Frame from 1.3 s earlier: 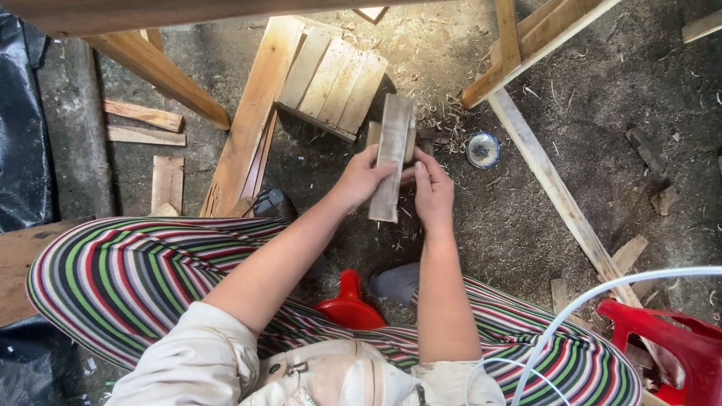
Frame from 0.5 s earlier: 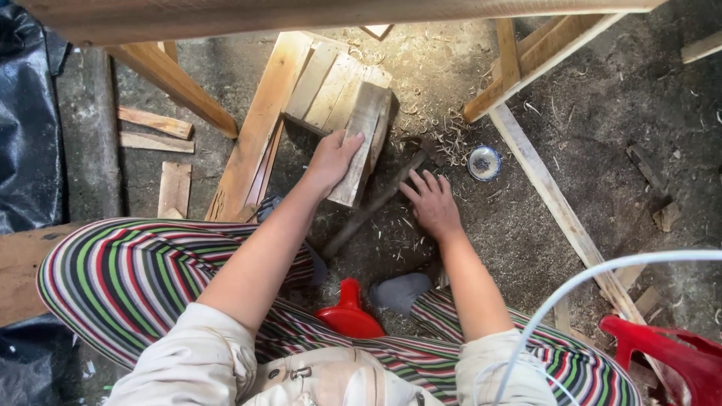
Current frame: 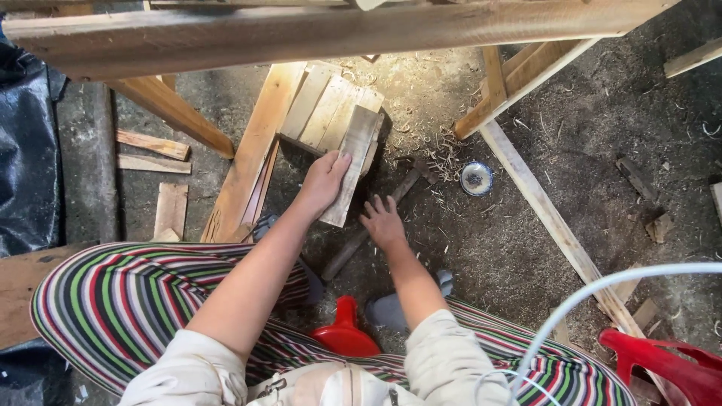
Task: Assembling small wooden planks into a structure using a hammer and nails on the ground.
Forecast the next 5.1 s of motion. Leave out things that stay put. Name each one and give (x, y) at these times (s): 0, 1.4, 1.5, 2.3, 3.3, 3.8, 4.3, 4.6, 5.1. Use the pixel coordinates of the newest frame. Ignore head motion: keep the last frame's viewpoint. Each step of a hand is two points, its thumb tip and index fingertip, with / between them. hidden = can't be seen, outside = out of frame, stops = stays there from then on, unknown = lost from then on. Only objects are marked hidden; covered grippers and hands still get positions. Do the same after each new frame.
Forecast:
claw hammer with long wooden handle: (370, 223) (509, 221) (510, 222) (562, 232) (601, 188) (574, 177) (542, 176) (539, 174) (532, 179)
nailed wooden plank corner assembly: (352, 166) (386, 196) (386, 198) (404, 207) (407, 206) (404, 207) (398, 210) (397, 213) (385, 212)
left hand: (345, 154)/(349, 157) (394, 192)/(376, 197) (394, 193)/(375, 198) (400, 196)/(398, 208) (393, 220)/(403, 230) (404, 249)/(396, 239) (388, 257)/(382, 243) (386, 256)/(380, 243) (386, 243)/(384, 240)
right hand: (371, 228)/(364, 217) (583, 201)/(537, 193) (586, 204)/(540, 197) (599, 206)/(594, 218) (533, 203)/(534, 204) (526, 195)/(518, 199) (512, 187)/(498, 193) (508, 187)/(494, 195) (504, 188)/(490, 198)

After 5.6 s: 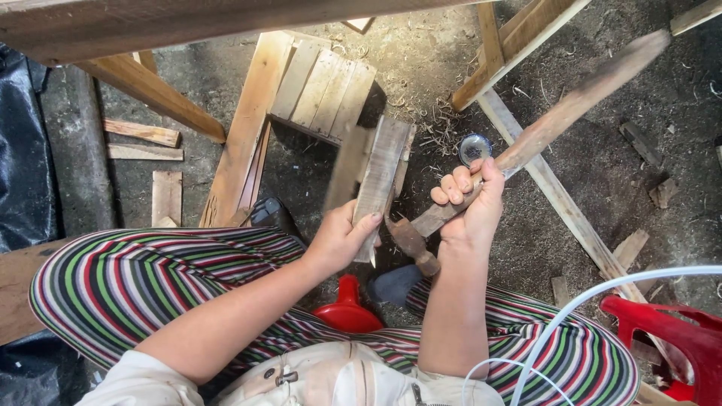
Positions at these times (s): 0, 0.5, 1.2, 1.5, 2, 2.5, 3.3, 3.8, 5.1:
claw hammer with long wooden handle: (522, 150) (511, 148) (552, 163) (551, 175) (552, 180) (542, 155) (542, 154) (542, 165) (326, 210)
nailed wooden plank corner assembly: (380, 186) (374, 184) (372, 195) (371, 201) (372, 195) (373, 196) (378, 189) (375, 198) (361, 163)
left hand: (378, 217)/(377, 220) (374, 210)/(373, 218) (372, 230)/(369, 238) (368, 229)/(364, 241) (364, 220)/(368, 228) (375, 239)/(369, 231) (372, 230)/(369, 220) (355, 219)/(371, 221) (316, 223)/(307, 193)
right hand: (492, 161)/(480, 171) (483, 162)/(470, 172) (510, 181)/(493, 183) (496, 186)/(489, 186) (496, 189)/(491, 187) (499, 174)/(480, 180) (503, 167)/(480, 176) (508, 179)/(490, 181) (352, 227)/(347, 208)

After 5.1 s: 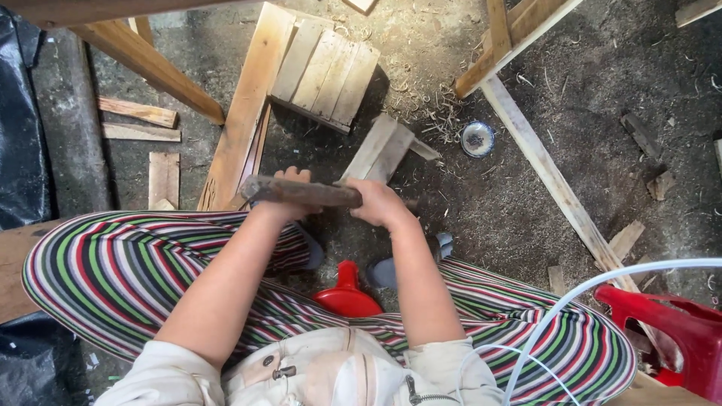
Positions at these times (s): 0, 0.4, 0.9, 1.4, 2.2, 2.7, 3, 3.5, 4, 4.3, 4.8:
claw hammer with long wooden handle: (327, 195) (315, 193) (306, 190) (310, 189) (332, 208) (336, 215) (347, 209) (423, 169) (475, 181) (480, 188) (458, 243)
nailed wooden plank corner assembly: (368, 150) (368, 150) (368, 150) (368, 150) (355, 134) (350, 122) (351, 125) (361, 154) (345, 155) stops
wooden plank with protruding nail: (390, 156) (390, 156) (390, 156) (390, 156) (390, 156) (390, 156) (390, 156) (400, 180) (400, 194) (408, 192) (411, 197)
short wooden plank: (421, 148) (421, 148) (421, 148) (421, 148) (421, 148) (421, 148) (421, 148) (410, 171) stops
left hand: (316, 208)/(308, 177) (304, 186)/(302, 157) (237, 127)/(251, 135) (250, 117)/(273, 123) (357, 168)/(347, 180) (353, 166)/(345, 177) (352, 164)/(345, 176) (359, 170)/(355, 167) (333, 172)/(328, 167) (379, 190)/(377, 173) (406, 191)/(413, 185)
right hand: (352, 213)/(348, 194) (320, 209)/(320, 184) (309, 204)/(310, 182) (285, 210)/(296, 188) (280, 235)/(276, 210) (289, 248)/(289, 227) (310, 248)/(313, 226) (400, 182)/(421, 182) (456, 159)/(462, 167) (460, 161)/(469, 171) (446, 262)/(431, 241)

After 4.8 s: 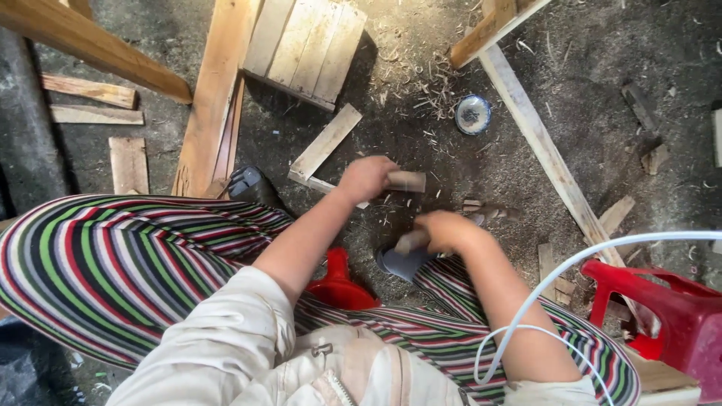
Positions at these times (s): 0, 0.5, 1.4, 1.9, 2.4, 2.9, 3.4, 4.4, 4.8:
claw hammer with long wooden handle: (446, 229) (430, 245) (423, 243) stops
wooden plank with protruding nail: (397, 180) (347, 116) (366, 115) (389, 117) (394, 129) (344, 98) (340, 97) (354, 69) (319, 78)
short wooden plank: (399, 152) (395, 149) (396, 180) (410, 189) (416, 187) (377, 168) (392, 161) (402, 152) (393, 157)
left hand: (391, 177)/(399, 170) (344, 111)/(339, 110) (376, 105)/(387, 102) (406, 108)/(415, 118) (410, 126)/(423, 124) (340, 72)/(363, 95) (336, 80)/(346, 79) (341, 80)/(347, 68) (292, 66)/(309, 69)
right hand: (434, 250)/(418, 227) (404, 266)/(396, 255) (424, 143)/(416, 145) (425, 158)/(427, 145) (447, 155)/(431, 152) (374, 183)/(382, 174) (387, 155)/(385, 170) (362, 166)/(358, 165) (363, 170)/(365, 161)

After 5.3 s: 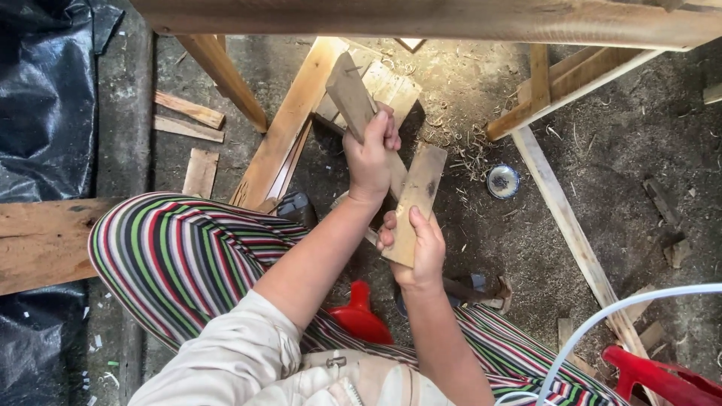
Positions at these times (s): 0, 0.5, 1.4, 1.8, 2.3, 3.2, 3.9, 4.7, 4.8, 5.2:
wooden plank with protruding nail: (365, 122) (387, 120) (388, 122) (394, 116) (425, 116) (401, 115) (442, 131) (461, 137) (464, 138) (469, 150)
short wooden plank: (415, 204) (403, 206) (409, 212) (426, 209) (429, 211) (426, 212) (440, 225) (439, 229) (440, 224) (434, 231)
left hand: (385, 111)/(395, 119) (403, 129)/(408, 122) (406, 136)/(411, 123) (412, 114)/(426, 100) (446, 154)/(454, 135) (425, 145)/(432, 130) (446, 186)/(457, 166) (452, 188)/(459, 172) (455, 186)/(460, 170) (454, 190)/(465, 173)
right hand: (415, 208)/(413, 197) (401, 214)/(403, 200) (408, 218)/(407, 206) (420, 216)/(420, 207) (423, 217)/(421, 211) (421, 219)/(419, 210) (439, 234)/(426, 219) (441, 234)/(422, 231) (440, 233)/(423, 229) (439, 233)/(422, 237)

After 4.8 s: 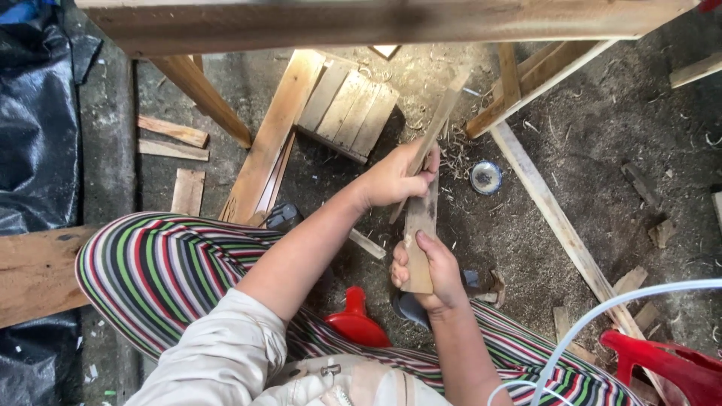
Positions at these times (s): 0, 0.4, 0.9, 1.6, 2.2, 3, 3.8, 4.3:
nailed wooden plank corner assembly: (364, 242) (364, 242) (364, 242) (364, 242) (364, 242) (364, 242) (370, 176) (398, 168)
wooden plank with protruding nail: (431, 141) (439, 153) (412, 108) (386, 178) (391, 192) (335, 178) (320, 177) (320, 177)
short wooden plank: (421, 226) (417, 233) (461, 237) hidden hidden hidden hidden hidden
left hand: (429, 187)/(432, 172) (429, 191)/(438, 175) (401, 154)/(419, 144) (388, 190)/(399, 174) (403, 202)/(399, 181) (335, 181)/(327, 169) (360, 203)/(349, 177) (387, 191)/(373, 180)
right hand: (422, 235)/(406, 232) (421, 235)/(406, 240) (460, 243)/(460, 236) (478, 113)/(489, 93) (407, 191)/(402, 198) (408, 214)/(409, 216) (365, 245)/(367, 239) (365, 239)/(369, 221)

